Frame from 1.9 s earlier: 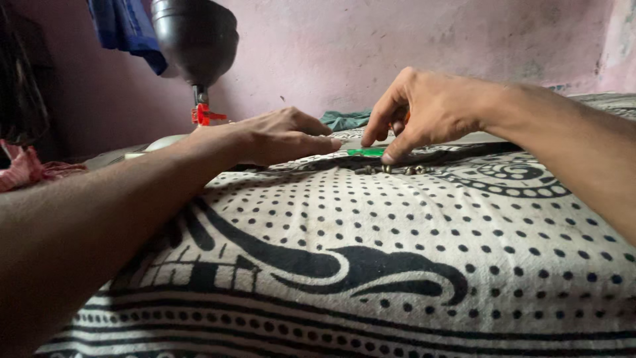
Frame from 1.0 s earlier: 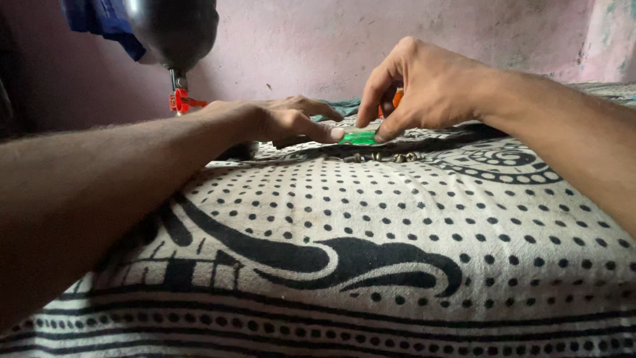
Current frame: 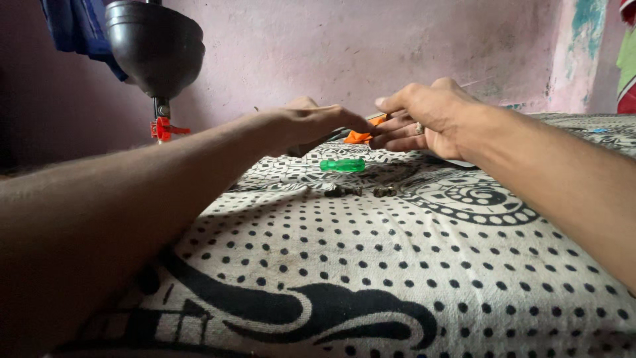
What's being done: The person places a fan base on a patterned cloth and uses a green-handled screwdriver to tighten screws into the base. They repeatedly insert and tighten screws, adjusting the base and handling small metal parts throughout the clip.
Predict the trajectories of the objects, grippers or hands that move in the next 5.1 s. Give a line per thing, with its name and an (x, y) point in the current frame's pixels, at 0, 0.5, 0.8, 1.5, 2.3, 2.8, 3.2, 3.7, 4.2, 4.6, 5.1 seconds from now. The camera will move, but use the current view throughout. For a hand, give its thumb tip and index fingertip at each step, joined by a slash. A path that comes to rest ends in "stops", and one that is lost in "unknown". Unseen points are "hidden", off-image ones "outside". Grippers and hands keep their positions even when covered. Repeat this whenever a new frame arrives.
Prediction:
grey fan blade with metal bracket: (383, 113) (397, 110) (379, 96) (414, 98) (490, 112) (491, 135) (491, 135) (491, 135) (490, 133) (490, 128) (397, 114)
grey fan blade with metal bracket: (373, 124) (377, 126) (405, 110) (424, 113) (484, 123) (503, 145) (509, 145) (514, 146) (513, 145) (519, 142) (519, 142)
left hand: (365, 128)/(349, 135) (371, 110)/(368, 121) (365, 97)/(366, 110) (377, 110)/(381, 119) (437, 116)/(437, 128) (464, 136)/(464, 135) (464, 138)/(459, 140) (464, 160)/(465, 161) (474, 143)/(482, 149) (475, 129)/(479, 139) (393, 112)/(392, 121)
right hand: (381, 103)/(385, 114) (430, 96)/(426, 99) (437, 91)/(437, 90) (446, 100)/(452, 116) (530, 106)/(525, 116) (525, 132)/(552, 146) (504, 117)/(518, 133) (516, 130)/(509, 129) (516, 139)/(505, 124) (513, 123)/(513, 108) (409, 120)/(405, 107)

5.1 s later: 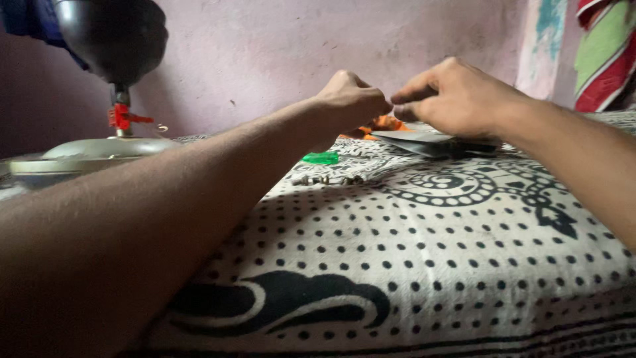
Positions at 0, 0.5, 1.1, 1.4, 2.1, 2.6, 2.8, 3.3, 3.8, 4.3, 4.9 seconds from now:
ceiling fan motor base with rod and black canopy: (104, 155) (104, 155) (104, 155) (104, 155) (161, 168) (160, 168) (164, 168) (158, 167) (163, 172) (156, 174) (153, 175)
grey fan blade with metal bracket: (390, 107) (302, 120) (243, 131) (265, 150) (277, 161) (274, 161) (276, 161) (271, 160) (270, 162) (249, 169) (266, 162)
left hand: (386, 105)/(384, 115) (299, 118)/(306, 123) (216, 140)/(202, 129) (123, 132)/(75, 94) (103, 138)/(119, 162) (81, 150)/(99, 167) (82, 152)/(99, 168) (81, 158)/(94, 168) (143, 154)/(137, 169) (125, 151)/(144, 156) (168, 142)/(155, 159)
right hand: (401, 113)/(396, 101) (320, 120)/(310, 132) (241, 134)/(237, 141) (209, 142)/(224, 145) (207, 156)/(220, 171) (213, 155)/(220, 170) (217, 155)/(222, 169) (210, 156)/(216, 168) (202, 159)/(212, 165) (210, 169)/(180, 180) (242, 140)/(215, 155)

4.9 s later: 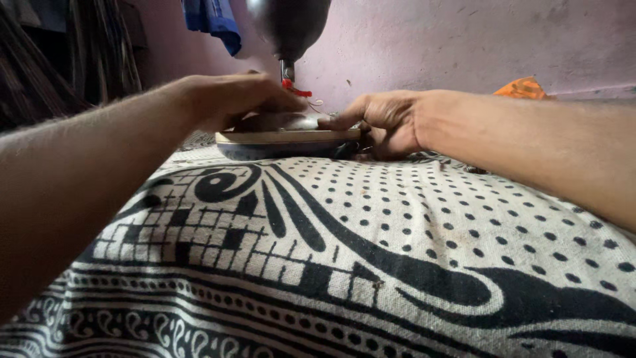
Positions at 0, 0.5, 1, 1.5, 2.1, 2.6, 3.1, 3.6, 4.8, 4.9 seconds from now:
ceiling fan motor base with rod and black canopy: (288, 136) (298, 132) (307, 129) (307, 131) (312, 132) (307, 129) (299, 136) (301, 129) (303, 136) (304, 136)
grey fan blade with metal bracket: (393, 129) (396, 124) (405, 117) (399, 119) (399, 122) (400, 119) (393, 124) (401, 121) (439, 125) (439, 125)
left hand: (303, 107)/(290, 123) (303, 107)/(295, 104) (304, 102)/(295, 102) (306, 103)/(305, 109) (308, 101)/(293, 109) (287, 96)/(287, 95) (317, 99)/(292, 101) (302, 96)/(290, 107) (303, 102)/(291, 108) (304, 97)/(288, 114)
right hand: (371, 106)/(345, 119) (313, 109)/(300, 120) (333, 114)/(336, 134) (357, 104)/(343, 135) (400, 118)/(373, 129) (384, 123)/(361, 131) (350, 124)/(341, 137) (342, 120)/(342, 138) (375, 95)/(376, 96) (370, 109)/(382, 95)

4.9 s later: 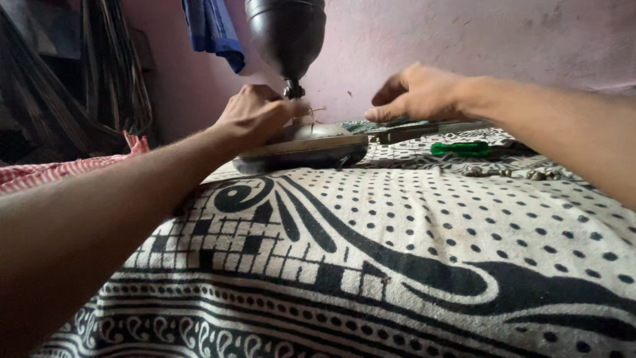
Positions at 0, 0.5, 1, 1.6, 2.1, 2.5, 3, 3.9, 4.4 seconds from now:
grey fan blade with metal bracket: (435, 128) (425, 126) (422, 126) (429, 132) (445, 139) (444, 136) hidden hidden hidden
left hand: (302, 109)/(287, 125) (311, 117)/(284, 134) (289, 115)/(269, 104) (297, 133)/(299, 112) (299, 133)/(298, 100) (301, 128)/(299, 108) (310, 149)/(306, 117) (308, 152)/(311, 117) (308, 154)/(311, 115)
right hand: (367, 116)/(378, 102) (375, 116)/(392, 134) (364, 115)/(385, 135) (363, 124)/(383, 140) (327, 113)/(319, 135) (325, 132)/(351, 149) (326, 138)/(344, 145) (324, 137)/(334, 134) (325, 134)/(334, 145)

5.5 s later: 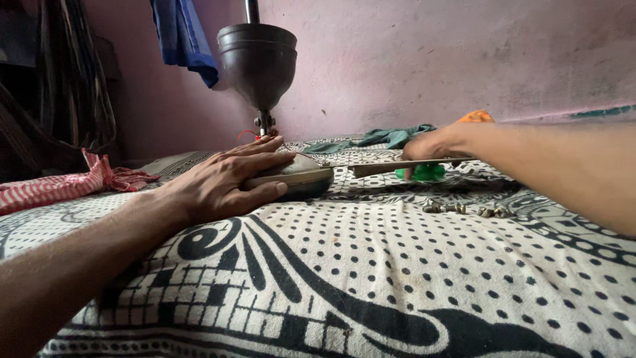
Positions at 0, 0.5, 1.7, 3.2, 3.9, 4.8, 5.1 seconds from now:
green-handled screwdriver: (417, 173) (368, 98) (350, 91) (346, 93) (343, 94) (334, 93) (337, 94)
right hand: (399, 169)/(396, 162) (373, 104)/(377, 95) (348, 74)/(363, 61) (339, 76)/(351, 34) (326, 52)/(347, 41) (324, 58)/(333, 35) (330, 55)/(333, 33)

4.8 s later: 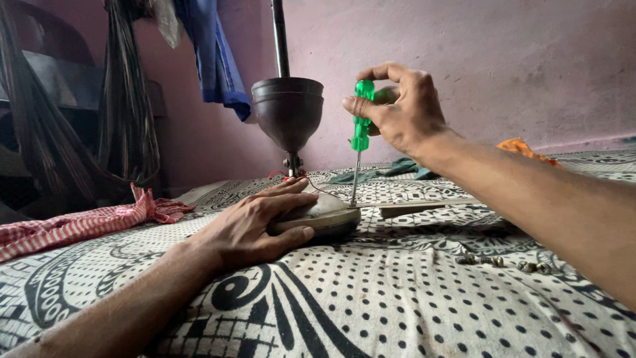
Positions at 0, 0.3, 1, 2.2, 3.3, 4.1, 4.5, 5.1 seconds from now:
green-handled screwdriver: (361, 134) (363, 135) (351, 134) (349, 134) (350, 135) (346, 136) (345, 135) (338, 135)
right hand: (350, 101)/(358, 79) (357, 98)/(359, 77) (350, 114)/(344, 74) (337, 121)/(333, 83) (335, 108)/(336, 82) (332, 111)/(338, 77) (333, 107)/(330, 77) (327, 109)/(317, 78)

